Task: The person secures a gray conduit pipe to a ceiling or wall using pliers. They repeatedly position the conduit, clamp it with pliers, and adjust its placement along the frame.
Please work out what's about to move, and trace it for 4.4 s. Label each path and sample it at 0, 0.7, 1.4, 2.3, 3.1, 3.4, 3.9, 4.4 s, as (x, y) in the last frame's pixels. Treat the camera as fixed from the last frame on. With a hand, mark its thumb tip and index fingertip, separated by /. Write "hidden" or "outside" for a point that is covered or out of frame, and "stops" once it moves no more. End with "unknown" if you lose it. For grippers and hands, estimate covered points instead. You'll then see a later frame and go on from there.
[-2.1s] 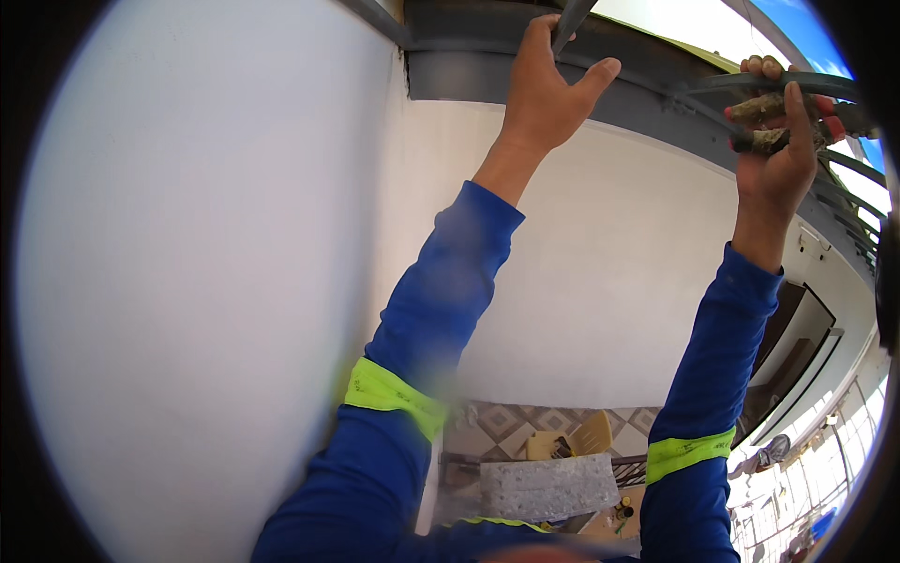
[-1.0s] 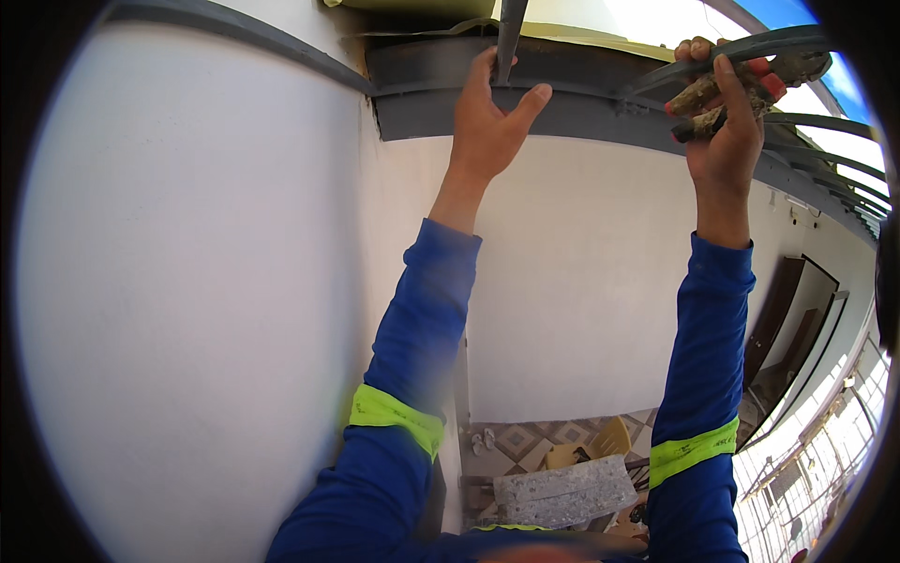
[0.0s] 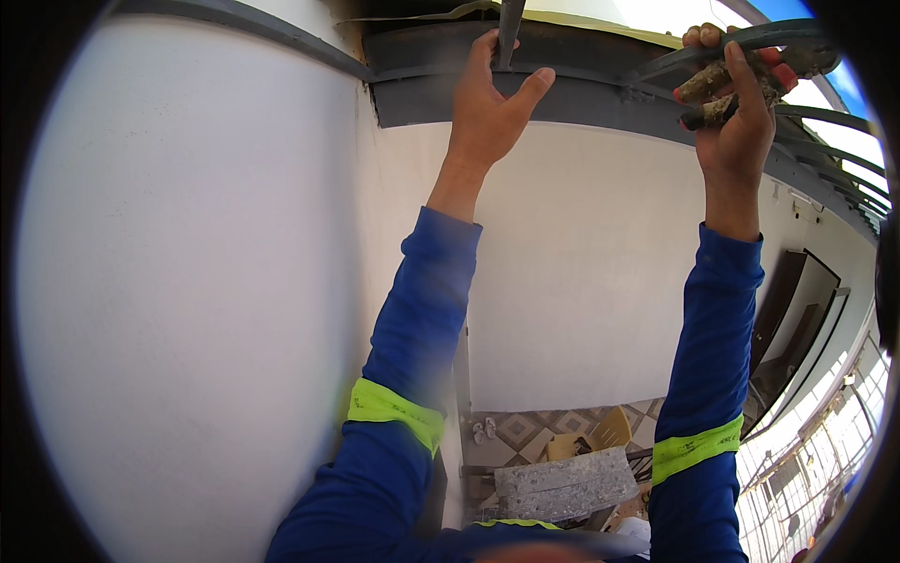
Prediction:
left hand: (554, 75)/(511, 37) (551, 77)/(517, 35) (553, 77)/(516, 35) (554, 77)/(517, 36) (521, 64)/(474, 15) (475, 26)/outside (466, 28)/outside (469, 24)/outside

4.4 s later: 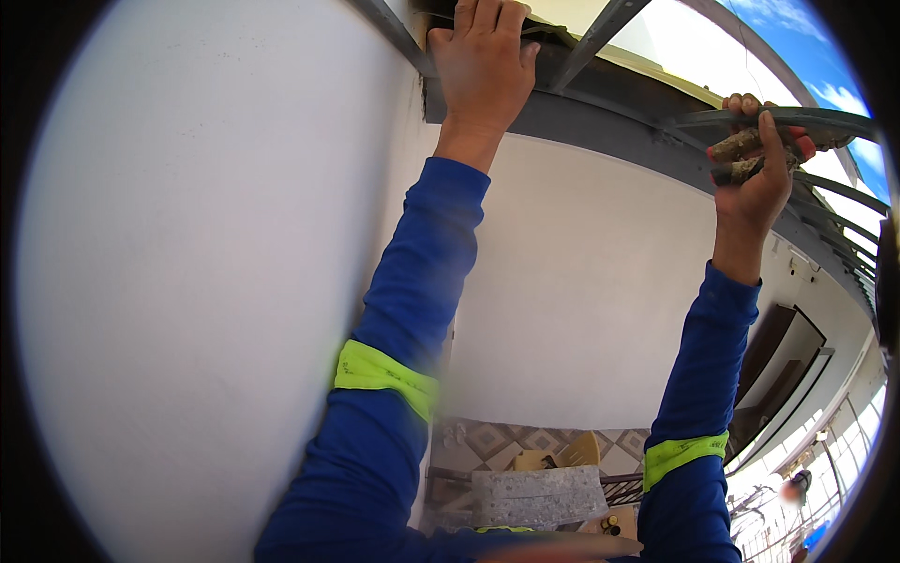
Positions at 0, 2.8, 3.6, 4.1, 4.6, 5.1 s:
red-handled pliers: (782, 149) hidden hidden (726, 144) (767, 144) (767, 145)

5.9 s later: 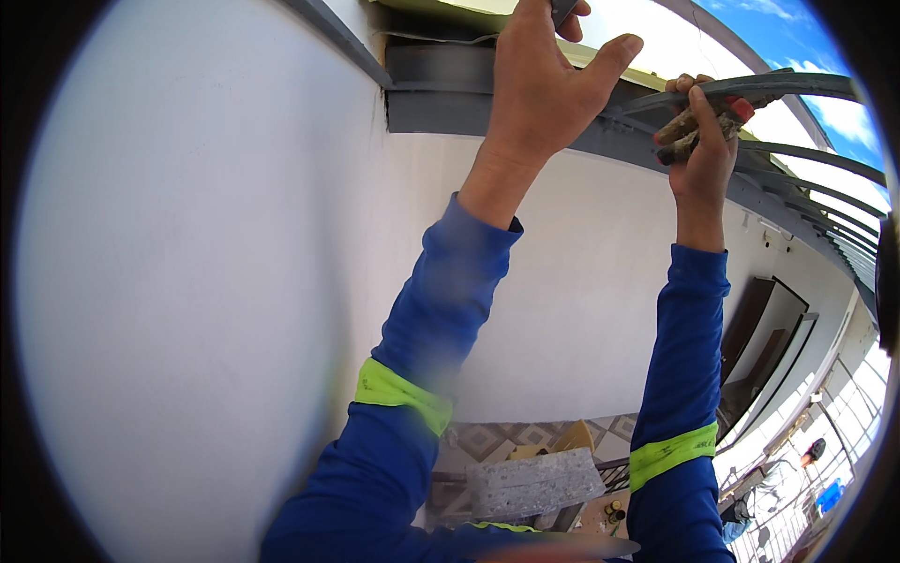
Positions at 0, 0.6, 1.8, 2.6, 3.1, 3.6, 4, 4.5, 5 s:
red-handled pliers: (720, 120) (726, 117) (708, 114) (701, 91) (683, 89) (694, 93) (698, 103) stops
left hand: (633, 38)/(579, 17) (645, 44)/(589, 20) (594, 55)/(564, 18) unknown
right hand: (694, 90)/(697, 78) (697, 95)/(700, 80) (678, 94)/(681, 80) (675, 97)/(663, 69) (680, 84)/(644, 59) (689, 83)/(650, 60) (688, 89)/(659, 63) (694, 91)/(670, 69) (685, 88)/(660, 63)

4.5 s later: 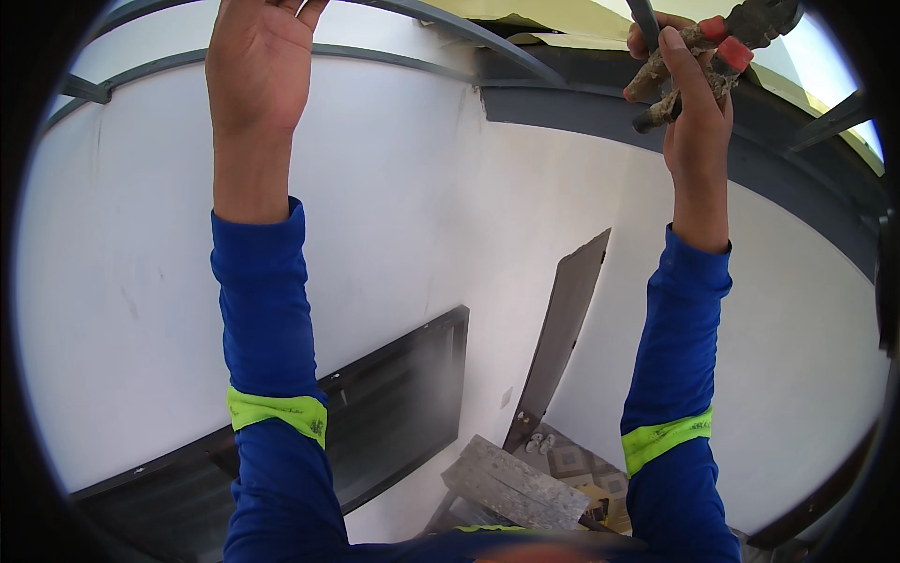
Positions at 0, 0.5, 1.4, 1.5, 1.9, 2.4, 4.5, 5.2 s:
red-handled pliers: (714, 56) (719, 57) (715, 54) (714, 54) (712, 52) (709, 50) (736, 70) (739, 68)
left hand: outside outside outside outside outside outside (500, 66)/(486, 43) (525, 61)/(496, 30)
right hand: (671, 32)/(652, 19) (677, 37)/(650, 18) (666, 36)/(648, 18) (665, 36)/(648, 18) (661, 35)/(649, 18) (660, 36)/(647, 20) (682, 42)/(671, 20) (703, 47)/(683, 21)

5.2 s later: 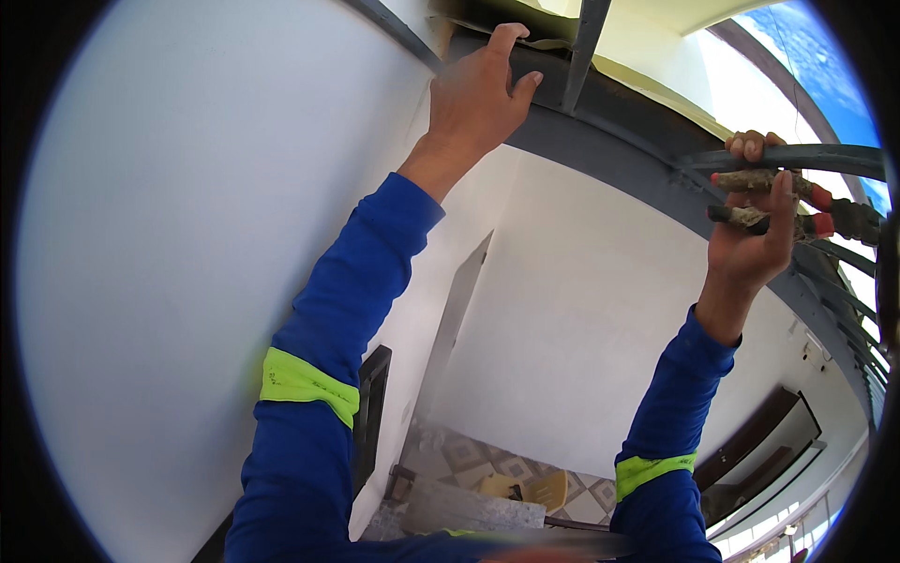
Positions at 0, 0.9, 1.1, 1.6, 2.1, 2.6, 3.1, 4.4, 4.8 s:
red-handled pliers: (802, 207) (789, 194) (788, 193) (767, 166) (744, 154) (737, 151) (742, 164) (752, 158) (750, 156)
left hand: (539, 72)/(519, 23) (510, 51)/outside outside unknown
right hand: (783, 175)/(766, 134) (755, 158)/(750, 134) (761, 154)/(749, 131) (751, 148)/(727, 130) (723, 146)/(696, 125) (717, 146)/(692, 134) (721, 147)/(708, 145) (734, 137)/(717, 132) (730, 134)/(708, 132)

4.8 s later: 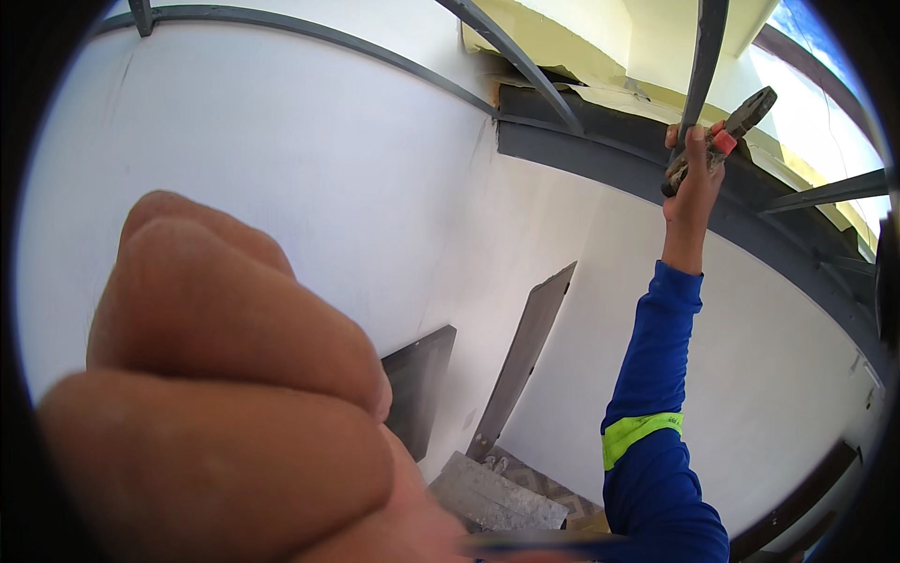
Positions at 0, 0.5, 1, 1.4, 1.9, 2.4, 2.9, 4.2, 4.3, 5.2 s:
red-handled pliers: (720, 139) (719, 139) (711, 135) (702, 129) (702, 132) (707, 132) stops
left hand: (484, 498)/(409, 340) (564, 221)/(511, 165) (413, 24)/outside (418, 16)/outside (408, 21)/outside (406, 18)/outside (409, 16)/outside (407, 9)/outside unknown
right hand: (692, 123)/(682, 129) (689, 121)/(681, 128) (680, 121)/(669, 129) (674, 120)/(663, 126) (673, 120)/(661, 126) (679, 121)/(667, 130) stops

